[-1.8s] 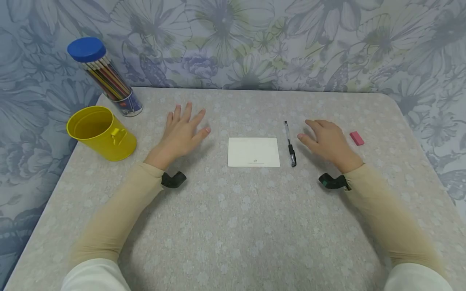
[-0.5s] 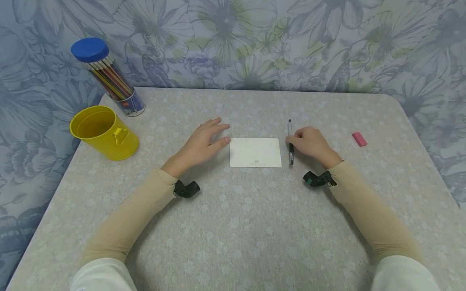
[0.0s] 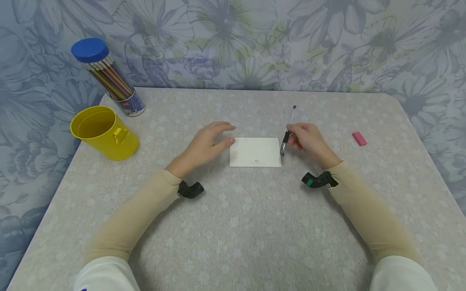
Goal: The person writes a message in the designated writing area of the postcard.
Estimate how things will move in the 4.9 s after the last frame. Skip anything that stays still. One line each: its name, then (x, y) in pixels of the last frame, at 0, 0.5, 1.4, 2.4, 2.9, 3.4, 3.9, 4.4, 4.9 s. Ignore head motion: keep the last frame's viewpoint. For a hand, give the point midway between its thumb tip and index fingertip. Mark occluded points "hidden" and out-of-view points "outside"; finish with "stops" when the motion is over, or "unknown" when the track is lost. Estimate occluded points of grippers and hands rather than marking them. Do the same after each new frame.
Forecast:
clear pen with black grip: (288, 130) (278, 128) (271, 134) (278, 129) (291, 128) (298, 128) stops
clear pen cap with black clip: (282, 149) (262, 141) (243, 135) (243, 128) (216, 118) (204, 119) stops
left hand: (229, 133) (245, 137) (241, 136) (238, 129) (214, 118) (201, 119) (198, 120) (198, 121) (209, 127)
right hand: (281, 131) (270, 130) (259, 133) (262, 127) (277, 125) (283, 125) (283, 125) (283, 126) (280, 122)

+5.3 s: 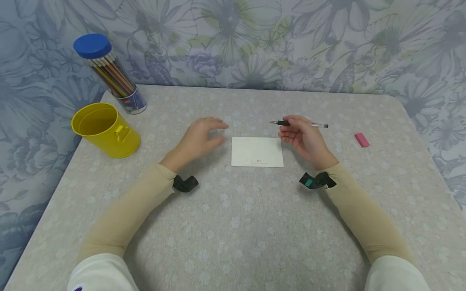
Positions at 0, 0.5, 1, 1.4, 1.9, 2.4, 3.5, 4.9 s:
clear pen with black grip: (299, 124) (291, 119) (284, 117) (275, 121) (268, 127) (265, 131) (261, 134) (260, 134)
left hand: (220, 133) (226, 142) (228, 146) stops
right hand: (280, 119) (271, 116) (262, 118) (254, 123) (248, 131) (244, 136) (241, 139) (241, 139)

